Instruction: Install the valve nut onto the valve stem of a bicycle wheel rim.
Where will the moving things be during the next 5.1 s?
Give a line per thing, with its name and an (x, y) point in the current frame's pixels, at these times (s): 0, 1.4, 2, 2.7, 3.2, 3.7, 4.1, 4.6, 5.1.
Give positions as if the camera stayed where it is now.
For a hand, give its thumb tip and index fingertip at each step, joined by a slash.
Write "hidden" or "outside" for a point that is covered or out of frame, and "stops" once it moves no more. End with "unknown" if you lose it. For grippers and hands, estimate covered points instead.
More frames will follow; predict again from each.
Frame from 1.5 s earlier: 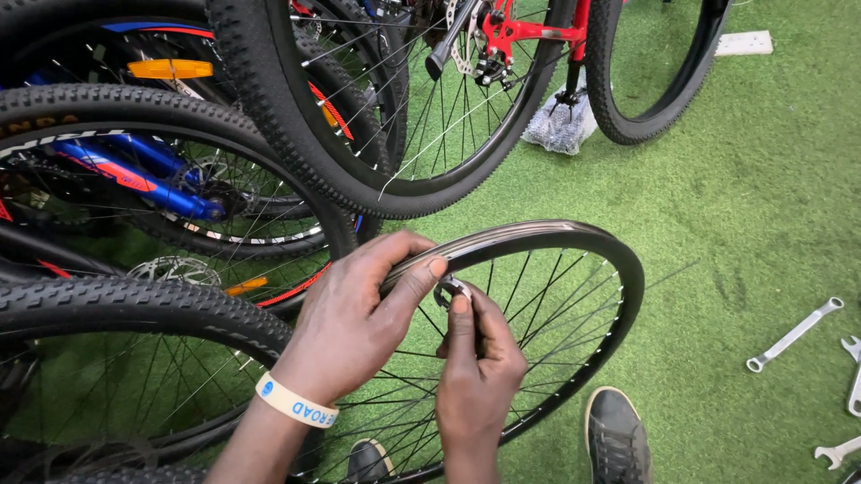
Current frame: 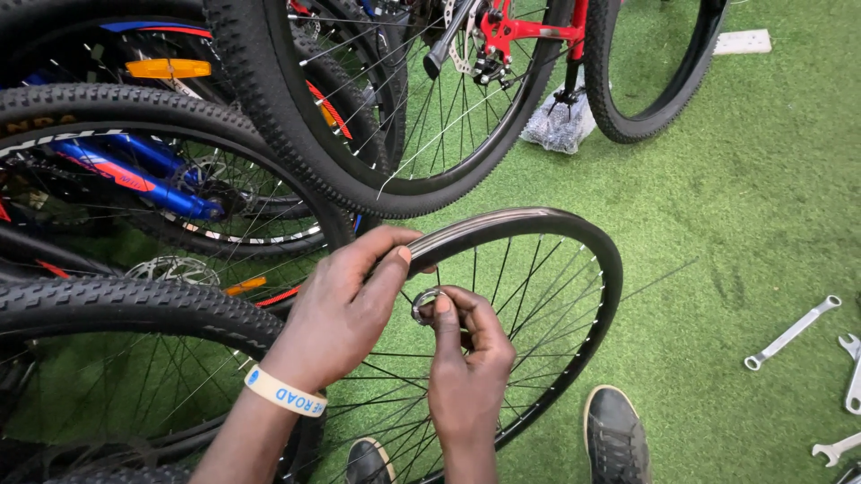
black spoked wheel without tire: (448, 350) (460, 361) (469, 365) (491, 356) (475, 348) (448, 299) (470, 295) (449, 312) (443, 310)
round silver spoke wrench: (429, 307) (488, 283) (501, 297) (510, 295) (499, 280) (490, 249) (484, 228) (431, 233) (421, 245)
left hand: (404, 255)/(421, 245) (417, 269)/(443, 265) (424, 285)/(455, 280) (505, 277)/(497, 259) (497, 262)/(485, 249) (486, 207)/(483, 207) (476, 208)/(475, 204) (408, 220)/(417, 209) (393, 225)/(397, 235)
right hand: (441, 303)/(432, 292) (500, 280)/(493, 263) (514, 294)/(494, 283) (516, 307)/(498, 269) (499, 290)/(496, 256) (508, 217)/(484, 211) (494, 219)/(477, 214) (426, 246)/(433, 224) (427, 249)/(431, 240)

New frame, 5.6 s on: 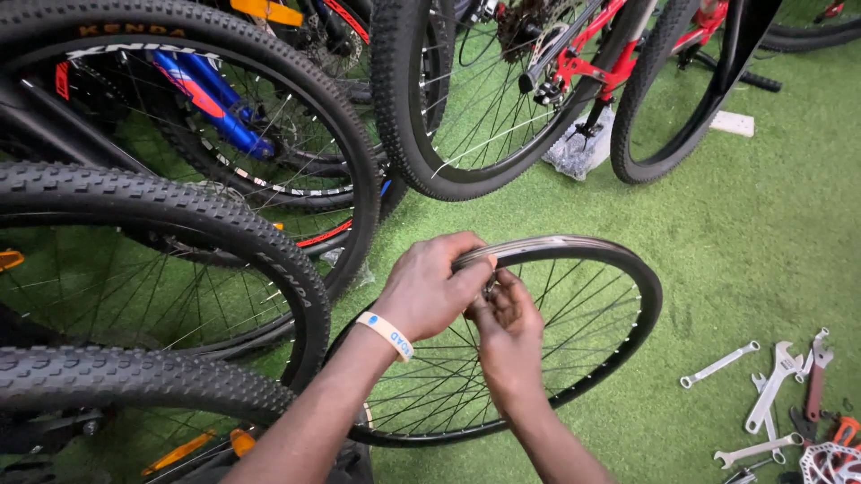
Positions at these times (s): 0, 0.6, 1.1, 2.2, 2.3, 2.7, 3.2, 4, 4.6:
black spoked wheel without tire: (488, 344) (492, 359) stops
round silver spoke wrench: (490, 288) hidden hidden (485, 294) (487, 294) (492, 299) (502, 301) (497, 299) (492, 302)
left hand: (486, 261)/(478, 276) (496, 272)/(501, 260) (500, 267)/(487, 276) (485, 271)/(477, 268) (489, 270)/(476, 269) (497, 270)/(484, 261) (505, 274)/(506, 266) (500, 274)/(490, 270) (494, 278)/(489, 277)
right hand: (468, 300)/(481, 267) (501, 290)/(480, 278) (479, 306)/(487, 274) (470, 309)/(479, 280) (477, 305)/(484, 282) (484, 305)/(482, 276) (509, 295)/(501, 289) (503, 302)/(480, 291) (497, 300)/(471, 303)

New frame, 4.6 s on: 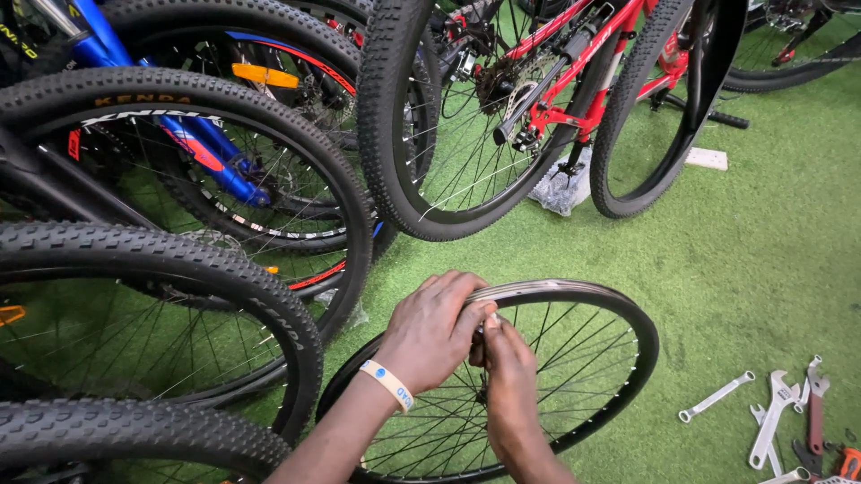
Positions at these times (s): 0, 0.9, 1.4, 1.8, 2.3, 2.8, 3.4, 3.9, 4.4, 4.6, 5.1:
left hand: (487, 301)/(482, 299) (493, 304)/(486, 282) (482, 299)/(483, 289) (491, 298)/(477, 289) (488, 303)/(480, 291) (479, 298)/(479, 292) (492, 302)/(483, 292) (483, 299)/(490, 283) (478, 297)/(473, 290) stops
right hand: (489, 323)/(463, 325) (504, 318)/(478, 335) (496, 316)/(474, 356) (474, 328)/(481, 298) (499, 316)/(468, 326) (485, 319)/(452, 317) (499, 318)/(475, 340) (490, 322)/(472, 331) (475, 321)/(461, 309) (486, 318)/(453, 320) (461, 333)/(465, 302)

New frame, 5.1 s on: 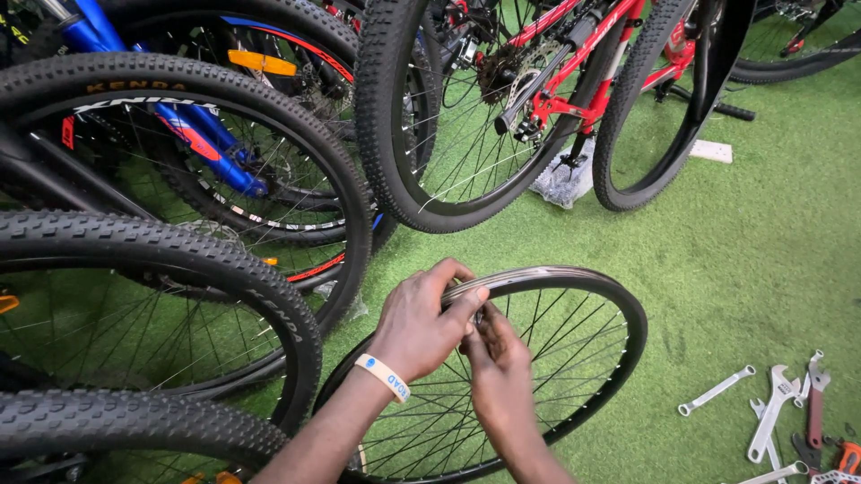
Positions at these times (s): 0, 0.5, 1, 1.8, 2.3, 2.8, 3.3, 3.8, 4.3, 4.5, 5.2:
round silver spoke wrench: (478, 317) (481, 329) (484, 321) (487, 319) (485, 318) (489, 331) (481, 323) (485, 330) (478, 322) (476, 326) (488, 319)
left hand: (484, 289)/(472, 284) (490, 298)/(494, 286) (487, 296)/(476, 304) (487, 298)/(489, 289) (490, 295)/(474, 283) (498, 303)/(489, 284) (484, 297)/(478, 298) (494, 301)/(479, 286) (479, 297)/(478, 293) (484, 295)/(472, 294) (487, 296)/(487, 289)
right hand: (464, 326)/(468, 295) (491, 316)/(465, 330) (490, 316)/(463, 311) (502, 314)/(468, 337) (479, 320)/(474, 295) (505, 313)/(482, 330) (492, 318)/(478, 338) (501, 313)/(477, 340) (488, 315)/(463, 343) (487, 316)/(467, 312) (488, 323)/(472, 323)

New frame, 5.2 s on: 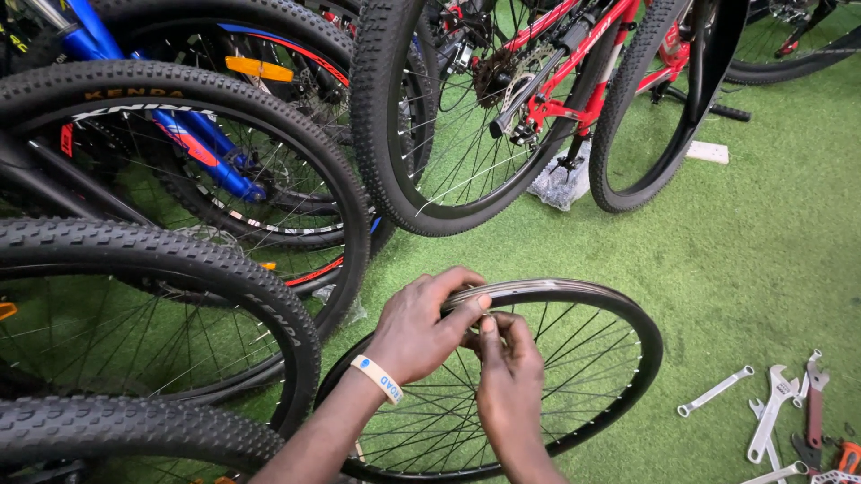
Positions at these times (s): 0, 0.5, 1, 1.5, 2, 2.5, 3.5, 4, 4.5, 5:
black spoked wheel without tire: (487, 384) (475, 384) (479, 396) (475, 401) (473, 398) (478, 396) (477, 396) (477, 396) (474, 391) (473, 390)
left hand: (484, 297)/(484, 290) (457, 282)/(455, 292) (481, 289)/(456, 305) (487, 290)/(457, 313) (487, 288)/(467, 312) (479, 320)/(467, 311) (471, 315)/(464, 307) (476, 316)/(484, 291) (467, 312)/(499, 278) (480, 310)/(484, 289)
right hand: (486, 324)/(470, 324) (488, 326)/(489, 316) (498, 321)/(495, 304) (494, 324)/(493, 308) (496, 324)/(498, 304) (496, 324)/(496, 309) (481, 327)/(500, 301) (494, 323)/(490, 303) (471, 330)/(469, 302) (490, 319)/(483, 299)

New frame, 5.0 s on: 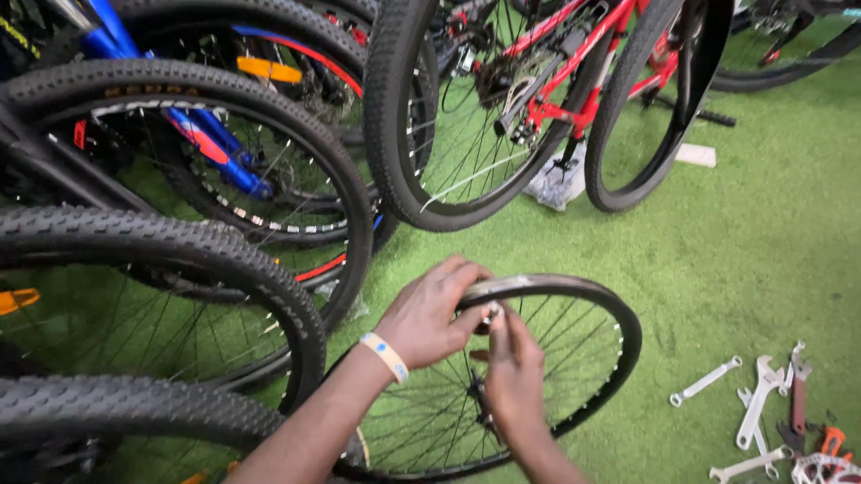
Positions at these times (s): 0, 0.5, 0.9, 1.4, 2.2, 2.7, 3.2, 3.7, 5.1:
left hand: (484, 306)/(488, 286) (479, 319)/(494, 284) (462, 322)/(489, 289) (472, 321)/(497, 281) (472, 313)/(481, 292) (491, 324)/(496, 290) (489, 332)/(498, 281) (488, 311)/(480, 285) (482, 325)/(486, 293)
right hand: (494, 315)/(485, 296) (506, 309)/(474, 318) (473, 318)/(475, 289) (500, 308)/(480, 302) (473, 326)/(474, 300) (507, 316)/(478, 312) (504, 316)/(485, 312) (498, 315)/(479, 302) (501, 311)/(472, 321)

